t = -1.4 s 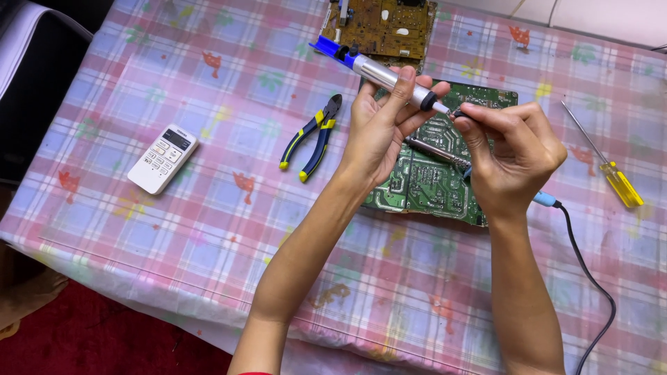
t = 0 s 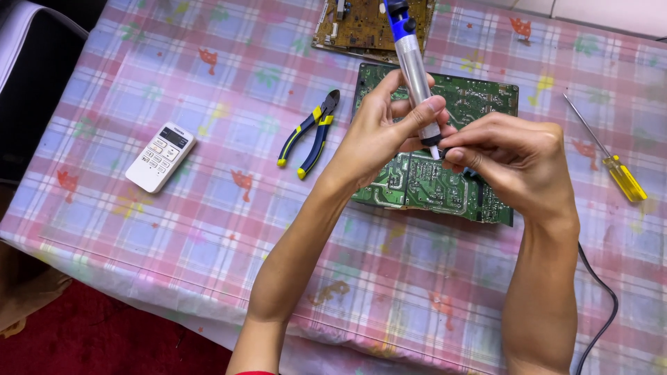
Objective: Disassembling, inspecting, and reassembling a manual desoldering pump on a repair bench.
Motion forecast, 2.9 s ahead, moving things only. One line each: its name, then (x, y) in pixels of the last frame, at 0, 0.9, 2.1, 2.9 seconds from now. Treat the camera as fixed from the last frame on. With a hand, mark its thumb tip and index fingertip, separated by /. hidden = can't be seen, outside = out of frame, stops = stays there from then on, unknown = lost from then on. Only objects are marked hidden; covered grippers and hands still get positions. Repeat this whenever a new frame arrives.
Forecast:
blue and silver desoldering pump: (411, 63) (373, 49) (325, 74) (296, 110)
small black component: (443, 153) (472, 121) (585, 119) (566, 165)
left hand: (442, 104)/(434, 89) (417, 80)/(407, 61) (333, 71)/(346, 63) (313, 100)/(308, 98)
right hand: (446, 151)/(446, 142) (469, 122)/(474, 112) (577, 122)/(597, 114) (496, 245)/(499, 249)

